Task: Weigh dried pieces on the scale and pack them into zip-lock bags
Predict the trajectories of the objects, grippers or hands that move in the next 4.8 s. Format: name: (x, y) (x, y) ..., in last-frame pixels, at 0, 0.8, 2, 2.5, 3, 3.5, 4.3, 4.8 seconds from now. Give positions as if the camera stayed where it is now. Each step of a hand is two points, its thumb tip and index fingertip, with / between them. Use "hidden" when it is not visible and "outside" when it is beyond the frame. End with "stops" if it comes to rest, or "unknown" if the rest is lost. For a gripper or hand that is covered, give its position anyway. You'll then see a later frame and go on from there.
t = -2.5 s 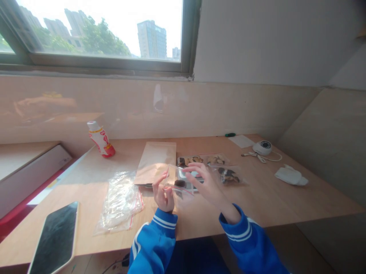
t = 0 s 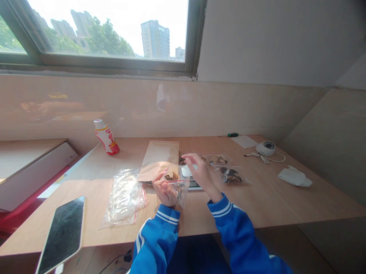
clear zip-lock bag with red seal: hidden (173, 187) (172, 188) (177, 180) (189, 184) (199, 190) stops
bunch of brown and tan dried pieces: (182, 161) (178, 176) (175, 195) (179, 186) (190, 190) (200, 195) (201, 192) (201, 192)
right hand: (186, 162)/(181, 159) (188, 158)/(183, 156) (183, 172)/(187, 162) (186, 173)/(185, 165) (203, 171)/(193, 173) (216, 176)/(211, 184) (217, 177)/(217, 177) (221, 176)/(216, 177)

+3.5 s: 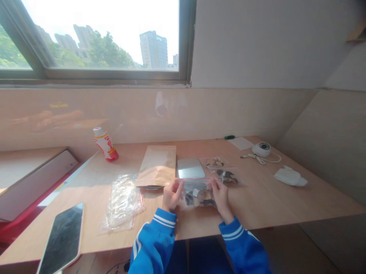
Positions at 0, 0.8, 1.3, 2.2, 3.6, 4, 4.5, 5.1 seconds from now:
right hand: (212, 179)/(208, 187) (214, 179)/(214, 179) (217, 179)/(213, 180) (214, 180)/(212, 180) (208, 181)/(207, 182) stops

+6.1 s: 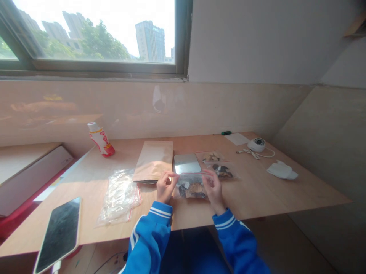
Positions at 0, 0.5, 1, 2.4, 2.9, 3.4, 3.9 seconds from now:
right hand: (202, 178)/(203, 174) (197, 179)/(195, 179) (198, 179)/(197, 179) stops

